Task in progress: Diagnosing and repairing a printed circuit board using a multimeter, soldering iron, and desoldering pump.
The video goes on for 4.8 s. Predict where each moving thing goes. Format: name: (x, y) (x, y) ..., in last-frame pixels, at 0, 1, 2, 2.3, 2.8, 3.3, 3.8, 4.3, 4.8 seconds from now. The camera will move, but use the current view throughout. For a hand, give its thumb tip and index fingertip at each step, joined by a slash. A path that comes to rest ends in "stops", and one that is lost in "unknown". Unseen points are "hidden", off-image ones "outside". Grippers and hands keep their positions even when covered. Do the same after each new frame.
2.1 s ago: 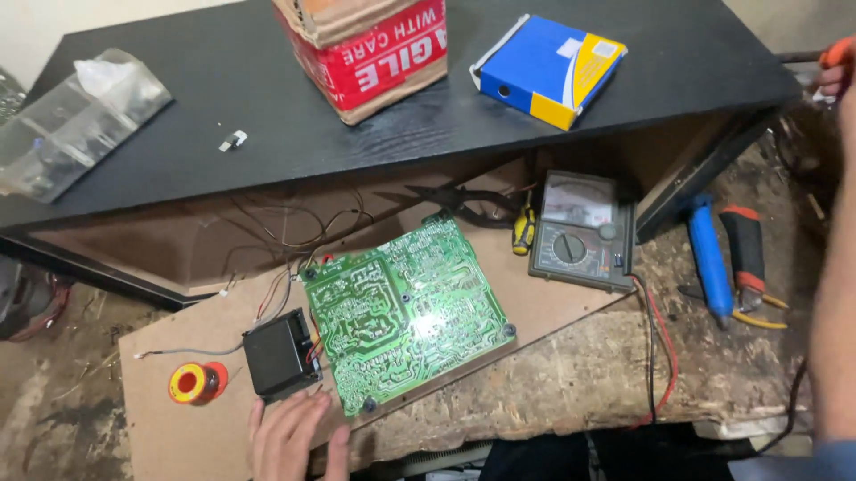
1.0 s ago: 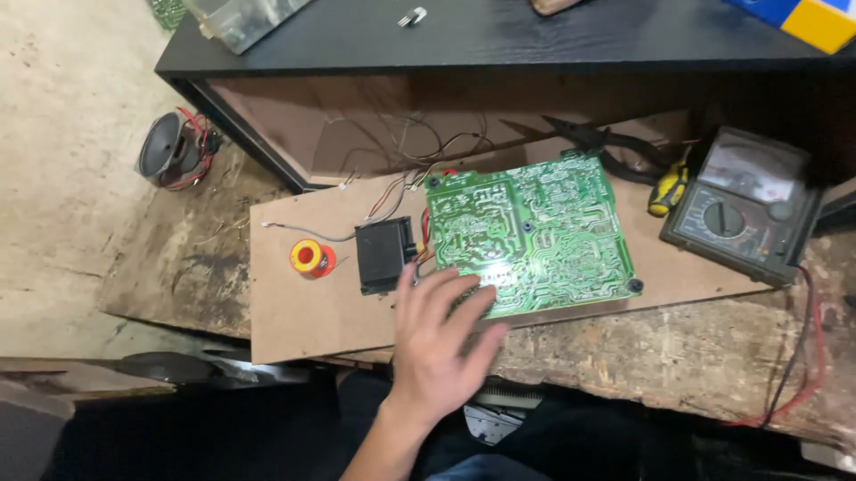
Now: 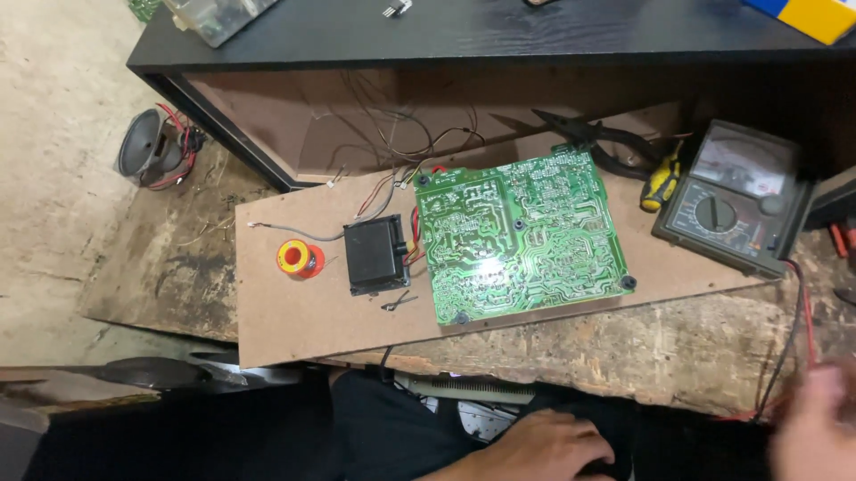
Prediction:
red multimeter probe: hidden (669, 435) (549, 437) (576, 457) (567, 440) (476, 410) (501, 320) (499, 315) (503, 312)
black multimeter probe: hidden (688, 428) (627, 379) (608, 377) (631, 437) (628, 350) (625, 265) (607, 269) (616, 268)
left hand: outside/(619, 463) (599, 443)/(621, 427) (578, 427)/(562, 434) (600, 448)/(568, 455) (578, 429)/(566, 421) (502, 429)/(501, 364) (528, 322)/(520, 303) (524, 314)/(517, 299) (525, 313)/(518, 296)

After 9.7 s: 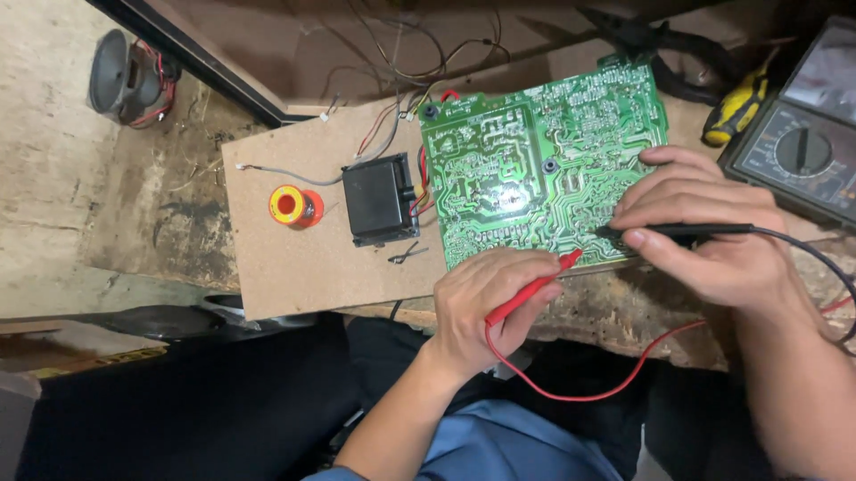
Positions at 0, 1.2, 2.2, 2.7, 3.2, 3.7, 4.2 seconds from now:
left hand: (561, 287)/(556, 271) (561, 284)/(557, 269) (553, 271)/(550, 253) (557, 272)/(554, 257) (558, 271)/(557, 257) (557, 276)/(554, 261) (560, 278)/(557, 268)
right hand: (617, 234)/(616, 232) (617, 232)/(619, 231) (624, 247)/(624, 247) (619, 246)/(617, 246) (619, 246)/(617, 246) (622, 234)/(619, 229) (618, 234)/(615, 227)

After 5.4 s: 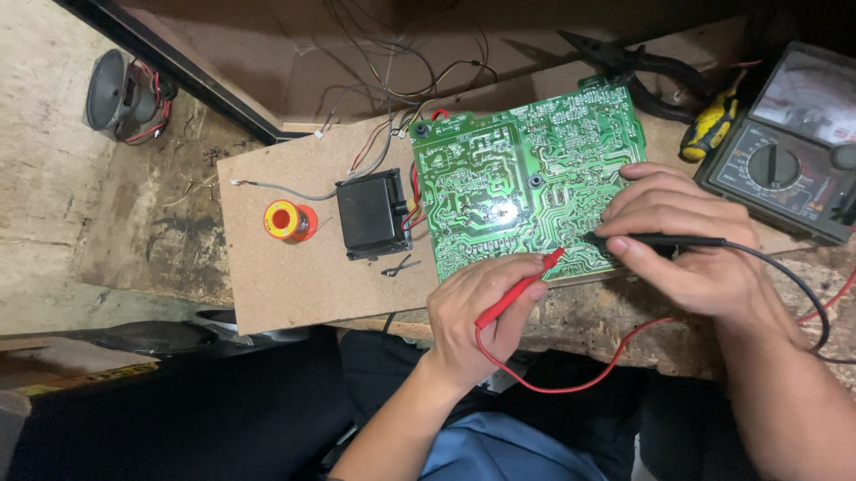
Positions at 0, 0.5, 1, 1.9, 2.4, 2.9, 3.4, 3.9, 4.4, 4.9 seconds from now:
red multimeter probe: (519, 287) (520, 287) (519, 287) (515, 275) (519, 275) (521, 276) (527, 274) (540, 271) stops
black multimeter probe: (657, 240) (661, 245) (652, 246) (644, 239) (640, 242) (661, 236) (661, 243) (668, 239) (666, 241) (675, 242)
left hand: (544, 281)/(540, 268) (543, 282)/(539, 268) (542, 279)/(538, 265) (536, 268)/(533, 253) (539, 268)/(539, 254) (541, 268)/(540, 256) (548, 265)/(549, 252) (560, 263)/(564, 254) (559, 261)/(562, 248) (558, 264)/(563, 255)
right hand: (602, 241)/(601, 239) (602, 242)/(601, 242) (600, 243)/(595, 242) (595, 238)/(591, 232) (592, 237)/(588, 234) (609, 225)/(605, 230) (608, 235)/(604, 234) (610, 231)/(606, 229) (612, 230)/(609, 229) (620, 230)/(614, 232)

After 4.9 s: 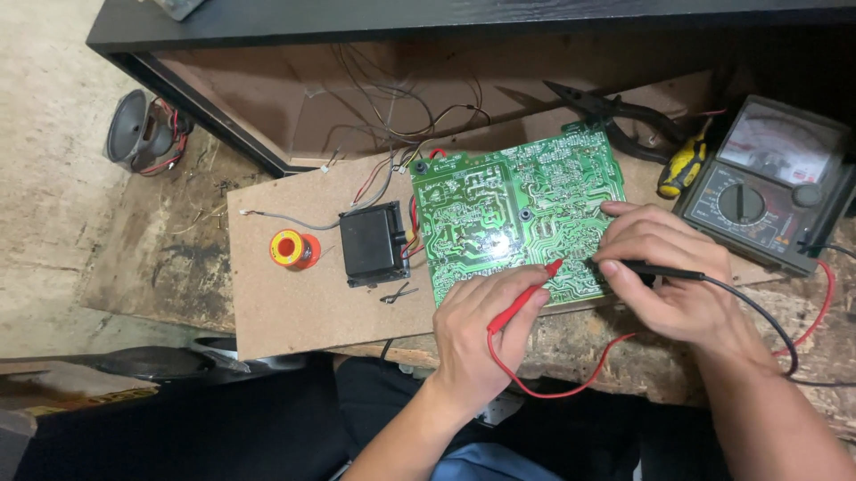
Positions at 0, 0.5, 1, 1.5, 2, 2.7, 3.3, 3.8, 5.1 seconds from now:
left hand: (542, 288)/(546, 280) (542, 287)/(544, 279) (541, 286)/(544, 281) (546, 287)/(548, 278) (548, 289)/(550, 277) (550, 284)/(552, 273) (547, 285)/(549, 276) (551, 291)/(557, 276) (414, 387)/(413, 367)

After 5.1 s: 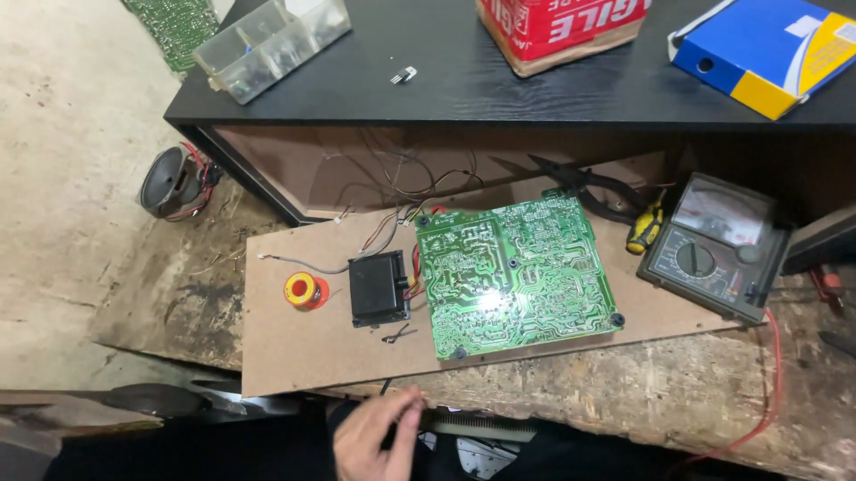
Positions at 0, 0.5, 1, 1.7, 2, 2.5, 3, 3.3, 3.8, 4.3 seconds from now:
orange and yellow solder spool: (306, 291) (305, 289) (497, 408) (587, 420) (494, 341) (491, 326) (494, 326) (494, 325) (497, 326) (501, 325)
orange-handled soldering iron: hidden hidden hidden (693, 394) (696, 413) (644, 420) (636, 414) stops
left hand: (417, 409)/(417, 390) (325, 297)/(288, 266) (547, 430)/(511, 385) (608, 435)/(598, 389) (518, 341)/(494, 315) (499, 328)/(486, 302) (501, 325)/(490, 302) (501, 325)/(490, 301) (503, 325)/(493, 299) (510, 327)/(495, 300)

